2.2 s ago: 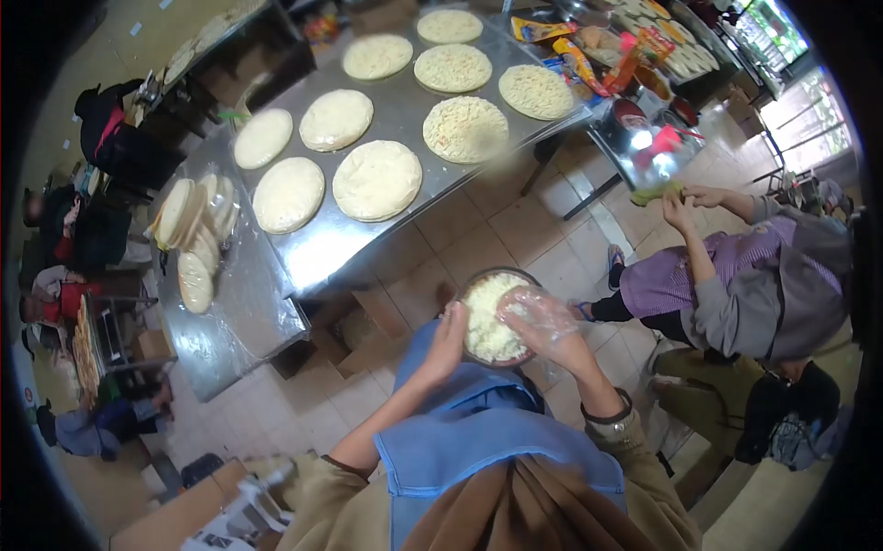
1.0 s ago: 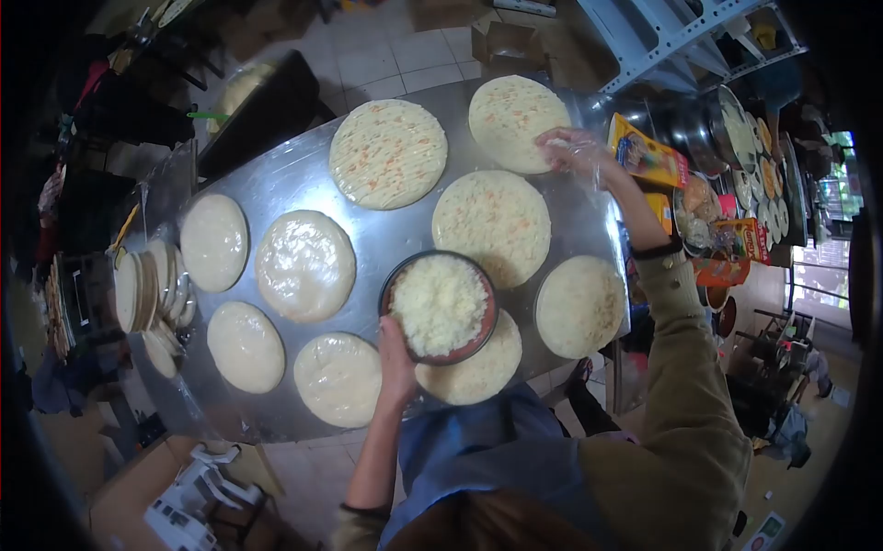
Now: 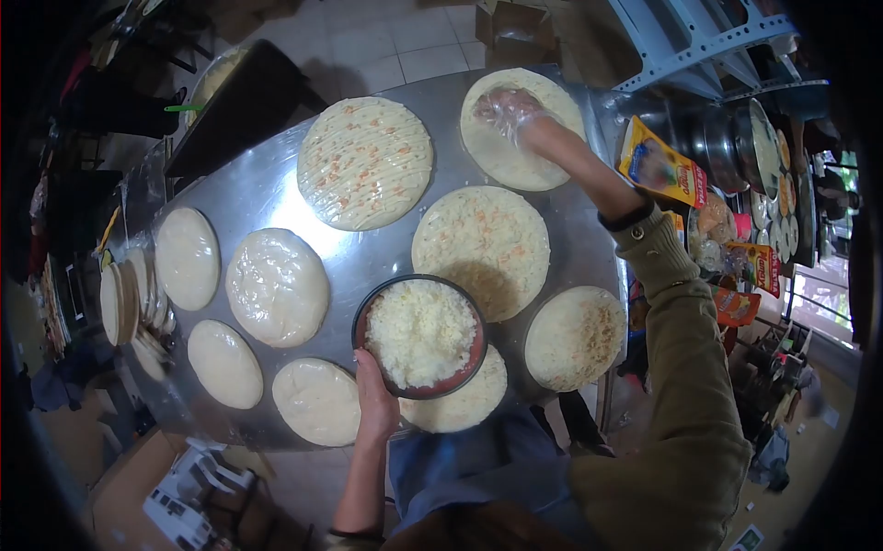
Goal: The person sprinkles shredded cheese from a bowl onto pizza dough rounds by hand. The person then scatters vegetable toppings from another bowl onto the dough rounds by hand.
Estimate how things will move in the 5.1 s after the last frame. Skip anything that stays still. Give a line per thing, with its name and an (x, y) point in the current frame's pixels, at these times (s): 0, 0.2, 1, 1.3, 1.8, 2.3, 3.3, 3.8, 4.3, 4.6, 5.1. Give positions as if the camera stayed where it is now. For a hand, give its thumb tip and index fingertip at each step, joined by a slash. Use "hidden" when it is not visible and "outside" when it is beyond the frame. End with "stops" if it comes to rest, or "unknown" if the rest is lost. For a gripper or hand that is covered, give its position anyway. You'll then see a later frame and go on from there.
red and black bowl of shredded cheese: (422, 337) (424, 334) (438, 293) (459, 244) (494, 219) (458, 246) (435, 280) (440, 286) (452, 276) (467, 243) (482, 253)
right hand: (486, 114)/(479, 109) (504, 80)/(503, 77) (547, 109)/(538, 98) (532, 127)/(526, 129) (516, 205)/(502, 198) (549, 121)/(542, 115) (496, 107)/(488, 103) (507, 150)/(501, 143) (517, 124)/(516, 120) (477, 275)/(474, 244) (528, 226)/(511, 219)

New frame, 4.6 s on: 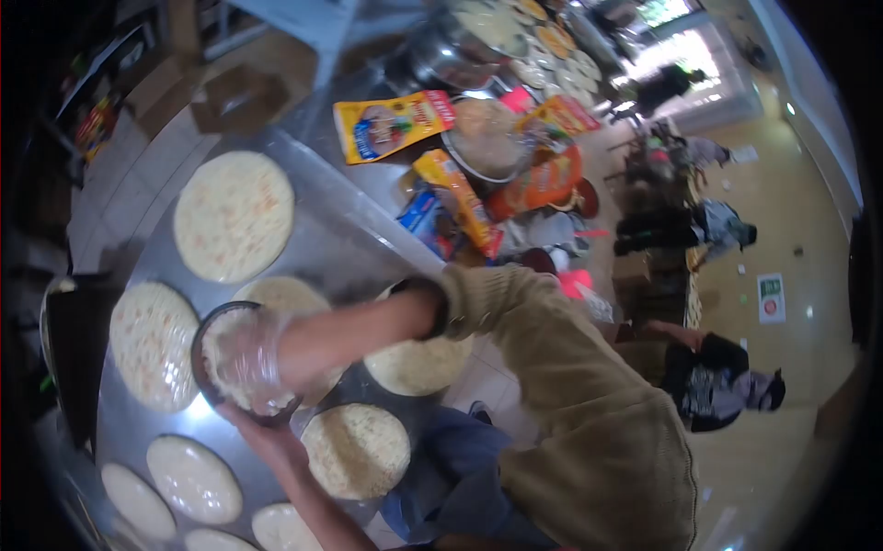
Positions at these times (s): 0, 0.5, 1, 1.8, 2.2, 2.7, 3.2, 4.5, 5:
red and black bowl of shredded cheese: (243, 362) (263, 357) (256, 418) (267, 410) (265, 366) (269, 360) (263, 381) (249, 407) (248, 383)
left hand: (218, 407)/(227, 379) (228, 397)/(240, 368) (230, 462)/(238, 430) (236, 455)/(249, 425) (237, 409)/(255, 383) (237, 404)/(254, 381) (232, 425)/(248, 402) (224, 453)/(239, 422) (221, 430)/(235, 402)
right hand: (247, 396)/(228, 375) (241, 333)/(235, 331) (241, 193)/(239, 193) (258, 226)/(252, 222) (278, 392)/(253, 379) (260, 222)/(254, 223) (199, 190)/(198, 181) (191, 273)/(181, 275) (246, 393)/(229, 390)

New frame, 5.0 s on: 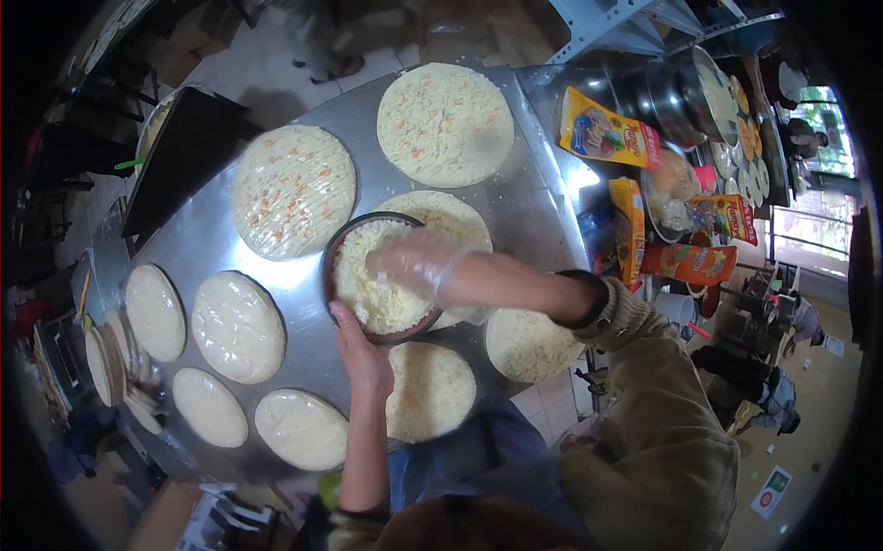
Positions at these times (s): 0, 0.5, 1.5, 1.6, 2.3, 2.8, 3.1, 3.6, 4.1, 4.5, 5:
red and black bowl of shredded cheese: (385, 277) (338, 300) (285, 358) (283, 353) (301, 320) (300, 349) (291, 346) (287, 319) (293, 320) (294, 340) (293, 345)
left hand: (329, 304)/(352, 286) (289, 337)/(320, 312) (252, 392)/(277, 363) (251, 390)/(276, 361) (265, 360)/(291, 333) (266, 387)/(288, 358) (257, 384)/(284, 355) (257, 356)/(284, 328) (260, 358)/(288, 329) (261, 381)/(285, 349) (260, 386)/(287, 354)
right hand: (391, 287)/(371, 273) (291, 174)/(298, 170) (248, 206)/(238, 206) (227, 236)/(228, 229) (252, 279)/(248, 276) (247, 175)/(245, 173) (265, 195)/(267, 182) (269, 342)/(254, 321) (276, 250)/(273, 247) (263, 155)/(257, 153) (320, 175)/(311, 172)

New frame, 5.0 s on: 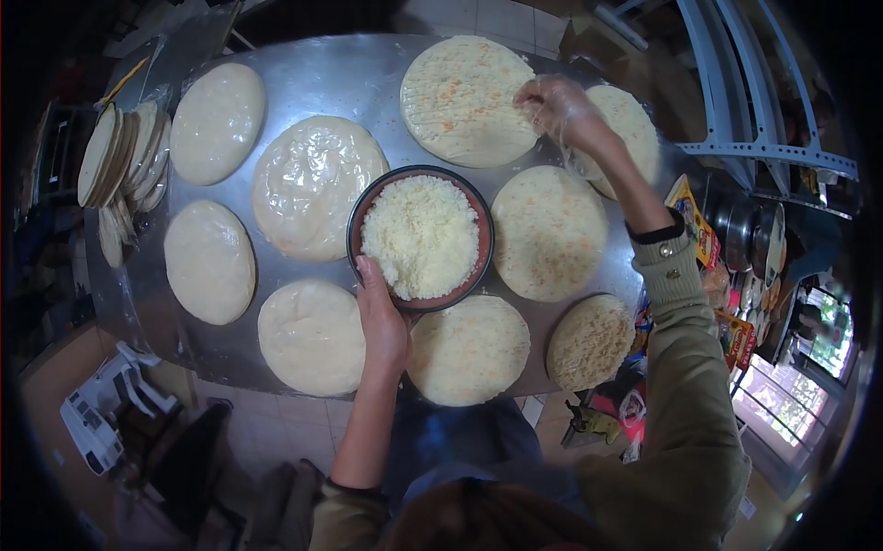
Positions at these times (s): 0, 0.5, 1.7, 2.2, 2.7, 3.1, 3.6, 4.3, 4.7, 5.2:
red and black bowl of shredded cheese: (419, 237) (436, 232) (422, 256) (418, 252) (431, 238) (455, 228) (441, 236) (428, 254) (419, 265) (396, 303)
left hand: (359, 260)/(386, 244) (377, 250)/(397, 236) (362, 278)/(390, 259) (355, 273)/(388, 253) (370, 259)/(395, 244) (399, 242)/(419, 233) (383, 254)/(402, 244) (368, 279)/(391, 256) (357, 292)/(383, 265) (334, 334)/(361, 299)
right hand: (528, 107)/(519, 100) (453, 215)/(437, 188) (478, 124)/(473, 116) (478, 59)/(469, 52) (479, 62)/(473, 59) (456, 245)/(440, 224) (512, 106)/(504, 103) (459, 63)/(456, 57) (525, 105)/(517, 100) (491, 75)/(479, 72)

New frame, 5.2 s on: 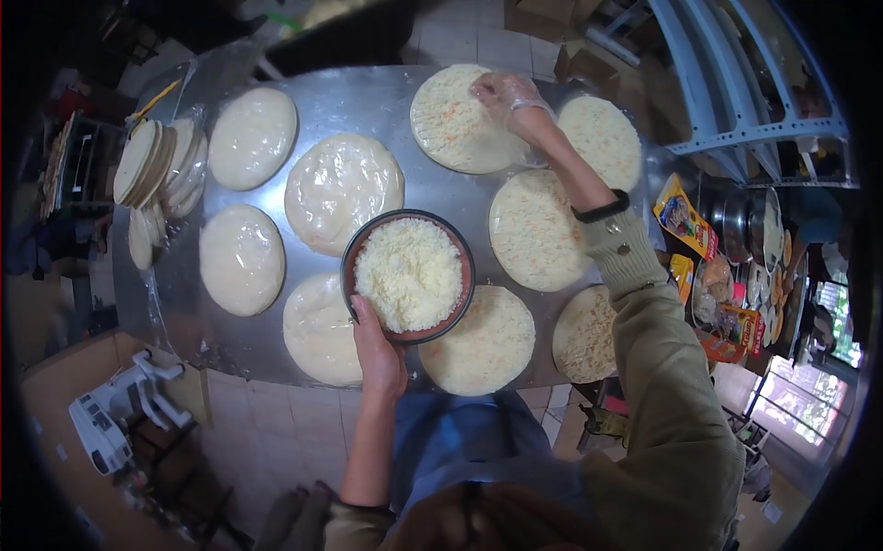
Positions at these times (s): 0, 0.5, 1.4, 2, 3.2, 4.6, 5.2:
red and black bowl of shredded cheese: (408, 275) (453, 379) (559, 427) (671, 307) (665, 201) (674, 208) (674, 208)
left hand: (354, 296)/(379, 277) (395, 387)/(423, 365) (552, 425)/(541, 405) (649, 413)/(633, 383) (510, 474)/(489, 463) (393, 456)/(387, 450) (488, 441)/(474, 436)
right hand: (480, 93)/(470, 92) (434, 431)/(434, 411) (612, 457)/(631, 427) (684, 327)/(670, 315) (667, 215)/(665, 219) (587, 443)/(580, 441) (697, 435)/(701, 429)

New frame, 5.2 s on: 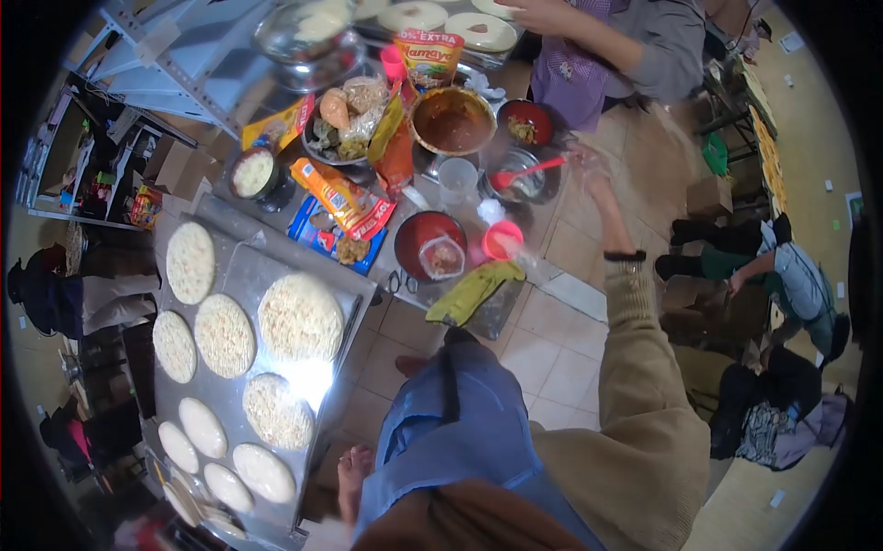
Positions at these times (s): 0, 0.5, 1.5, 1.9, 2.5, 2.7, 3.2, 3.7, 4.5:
red and black bowl of chopped vegetables: (524, 125) (526, 126) (334, 505) (312, 526) (271, 517) (267, 515) (267, 522) (259, 528) (278, 518)
red pepper piece: hidden hidden (318, 497) (298, 531) (261, 517) (248, 515) (248, 457) (236, 478) (236, 478)
left hand: (354, 447)/(362, 447) (390, 418)/(399, 417) (329, 525)/(324, 504) outside/(306, 535) (271, 535)/(270, 521) (264, 531)/(265, 517) (260, 538)/(262, 525) (249, 538)/(249, 523) (261, 528)/(267, 514)
right hand: (569, 154)/(568, 143) (545, 134)/(549, 135) (329, 505)/(308, 491) (291, 534)/(282, 531) (260, 514)/(259, 512) (247, 512)/(248, 511) (246, 455)/(247, 449) (244, 528)/(239, 523) (252, 522)/(253, 519)

